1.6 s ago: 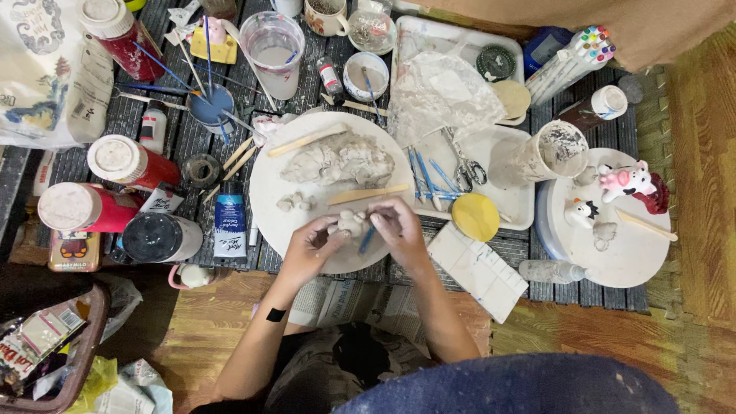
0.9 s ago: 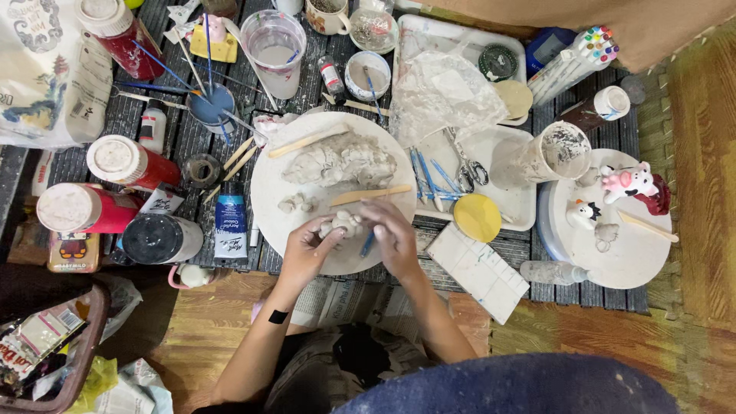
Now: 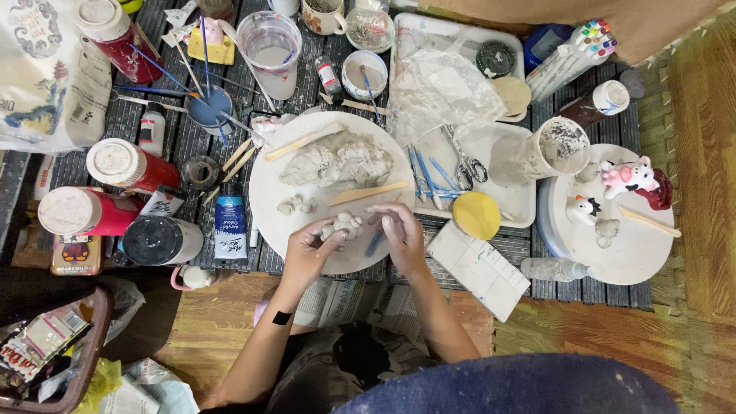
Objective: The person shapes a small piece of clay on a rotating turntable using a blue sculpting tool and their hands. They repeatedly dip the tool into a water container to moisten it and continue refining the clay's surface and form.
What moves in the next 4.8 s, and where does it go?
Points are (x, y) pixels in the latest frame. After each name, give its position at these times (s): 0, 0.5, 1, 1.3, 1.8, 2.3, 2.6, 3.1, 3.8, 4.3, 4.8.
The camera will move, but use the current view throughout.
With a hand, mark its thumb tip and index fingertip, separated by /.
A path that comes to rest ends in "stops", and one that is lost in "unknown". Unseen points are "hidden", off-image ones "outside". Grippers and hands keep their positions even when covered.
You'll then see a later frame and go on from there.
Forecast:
small gray clay figurine: (345, 225) (344, 225) (345, 225) (345, 226) (347, 230) (346, 225) (342, 216) (340, 214) (338, 214) (336, 213) (332, 213)
left hand: (343, 234)/(343, 218) (340, 233)/(342, 217) (342, 234)/(343, 219) (342, 235)/(344, 220) (342, 237)/(346, 226) (334, 231)/(340, 219) (335, 233)/(340, 210) (340, 235)/(340, 209) (334, 231)/(336, 207) (333, 230)/(334, 206) (335, 231)/(325, 204)
right hand: (383, 218)/(375, 208) (370, 228)/(365, 216) (368, 229)/(363, 216) (370, 227)/(366, 216) (367, 231)/(364, 223) (366, 226)/(363, 217) (367, 213)/(361, 199) (364, 208)/(354, 194) (352, 224)/(352, 197) (360, 220)/(365, 195) (343, 242)/(363, 198)

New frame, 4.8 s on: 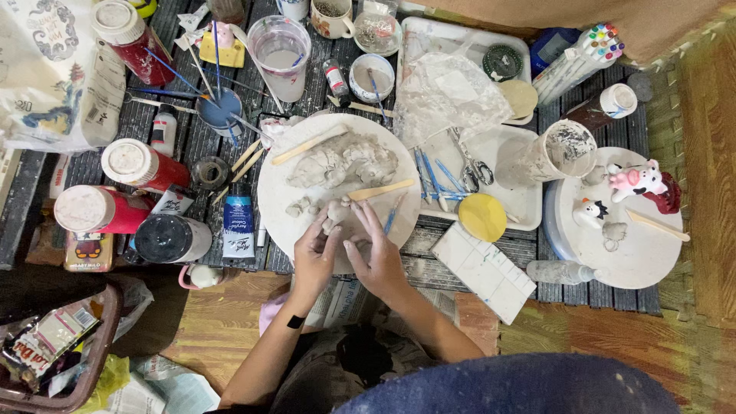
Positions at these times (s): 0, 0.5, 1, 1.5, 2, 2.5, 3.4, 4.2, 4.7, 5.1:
small gray clay figurine: (337, 214) (335, 217) (336, 218) (338, 220) (345, 221) (354, 226) (357, 221) (350, 250) (342, 229) (339, 226)
left hand: (340, 233)/(330, 205) (332, 233)/(332, 210) (334, 233)/(336, 214) (336, 234)/(338, 215) (316, 227)/(341, 213) (346, 243)/(350, 216) (347, 236)/(344, 219) (349, 262)/(346, 235) (347, 242)/(339, 216) (347, 238)/(341, 212)
right hand: (347, 243)/(368, 200) (382, 220)/(386, 198) (362, 226)/(361, 212) (359, 231)/(358, 214) (365, 221)/(365, 204) (362, 238)/(356, 215) (364, 231)/(364, 215) (356, 254)/(354, 236) (358, 235)/(356, 218) (352, 228)/(341, 220)

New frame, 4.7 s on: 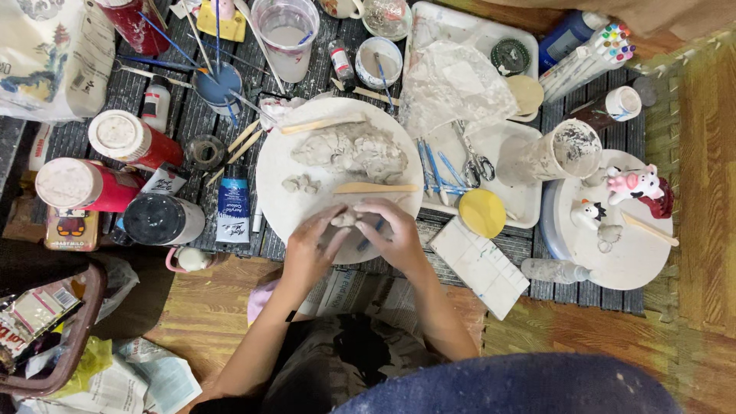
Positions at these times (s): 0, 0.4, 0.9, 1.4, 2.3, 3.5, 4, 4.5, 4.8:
small gray clay figurine: (344, 219) (341, 216) (339, 219) (346, 231) (344, 226) (336, 228) (325, 221) (343, 221) (342, 220)
left hand: (348, 232)/(341, 205) (348, 228)/(343, 201) (351, 231)/(345, 205) (357, 234)/(347, 219) (355, 231)/(347, 204) (347, 239)/(337, 210) (335, 229)/(330, 207) (324, 239)/(323, 209) (323, 248)/(322, 209)
right hand: (360, 225)/(358, 208) (354, 218)/(343, 209) (362, 208)/(351, 196) (352, 190)/(327, 168) (368, 225)/(353, 216) (356, 221)/(353, 212) (338, 238)/(341, 204) (346, 230)/(342, 214) (347, 231)/(345, 214)

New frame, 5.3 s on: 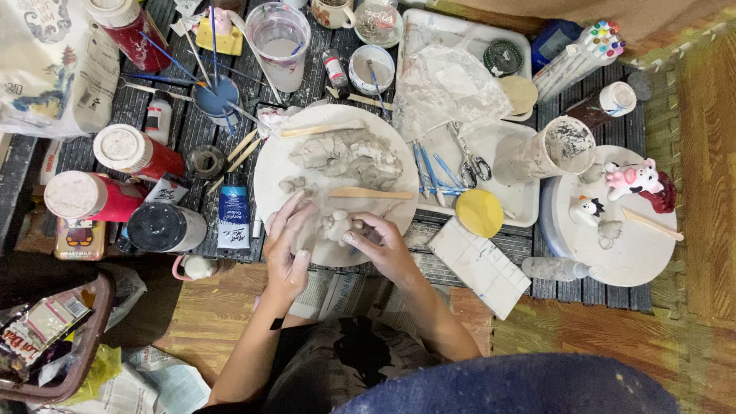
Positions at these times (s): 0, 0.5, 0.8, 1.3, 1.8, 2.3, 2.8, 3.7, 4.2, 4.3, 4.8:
small gray clay figurine: (338, 227) (335, 225) (327, 217) (307, 217) (330, 225) (336, 236) (337, 237) (336, 233) stops
blue sculpting tool: hidden hidden hidden (366, 240) (439, 216) (403, 205) (402, 206) (391, 201) (385, 200) (386, 199) (390, 194)
left hand: (307, 245)/(312, 206) (324, 249)/(316, 210) (335, 234)/(329, 211) (312, 229)/(310, 211) (335, 237)/(335, 223) (336, 246)/(342, 237) (336, 247)/(344, 237) (334, 243)/(343, 232) (335, 242)/(343, 233) (335, 242)/(344, 233) (337, 240)/(341, 227)
right hand: (346, 237)/(341, 221) (343, 239)/(344, 221) (343, 235)/(338, 212) (380, 241)/(372, 226) (432, 215)/(441, 207) (402, 210)/(407, 194) (398, 213)/(405, 193) (393, 206)/(392, 192) (387, 204)/(383, 189) (390, 202)/(385, 186) (391, 198)/(387, 184)

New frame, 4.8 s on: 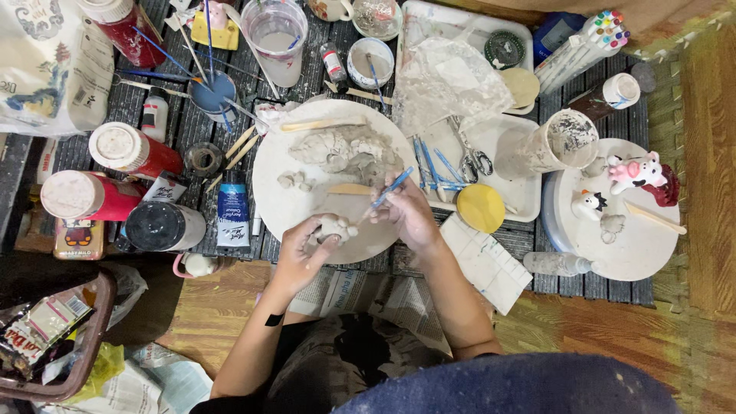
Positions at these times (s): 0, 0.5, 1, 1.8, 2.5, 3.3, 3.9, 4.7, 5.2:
small gray clay figurine: (335, 228) (338, 213) (341, 218) stops
blue sculpting tool: (389, 191) (380, 193) (362, 193) stops
left hand: (336, 238)/(340, 224) (344, 242)/(341, 214) (345, 247)/(329, 199) (352, 250)/(336, 204) (355, 248)/(332, 201) (355, 251)/(333, 202) (354, 250)/(330, 202) (352, 244)/(326, 204) (349, 245)/(330, 202)
right hand: (391, 194)/(386, 181) (376, 217)/(376, 196) (363, 219)/(357, 201) (366, 238)/(366, 211) (367, 235)/(364, 227) (366, 235)/(368, 225) (373, 231)/(372, 219) (369, 234)/(362, 220) (366, 228)/(363, 217)

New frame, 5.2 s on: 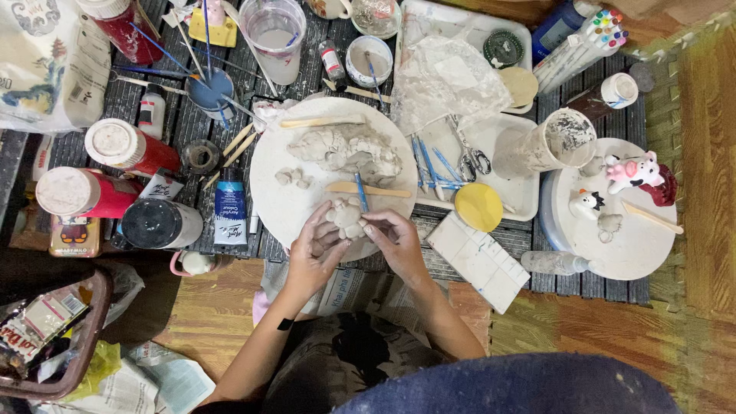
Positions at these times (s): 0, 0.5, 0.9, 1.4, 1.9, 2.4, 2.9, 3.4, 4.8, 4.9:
small gray clay figurine: (346, 219) (345, 218) (339, 215) (348, 220) (348, 225) (356, 230) (350, 237) (323, 235) (332, 227) (333, 227)
left hand: (348, 245)/(329, 202) (342, 237)/(329, 205) (340, 237)/(318, 203) (351, 245)/(330, 212) (350, 245)/(327, 209) (354, 247)/(345, 220) (348, 261)/(345, 217) (328, 251)/(312, 214) (333, 245)/(321, 209) (333, 243)/(321, 208)
right hand: (365, 228)/(362, 216) (365, 224)/(362, 218) (372, 231)/(359, 211) (360, 231)/(358, 218) (363, 235)/(358, 218) (363, 230)/(357, 218) (355, 240)/(347, 223) (343, 247)/(340, 218) (345, 243)/(351, 215) (346, 243)/(351, 216)

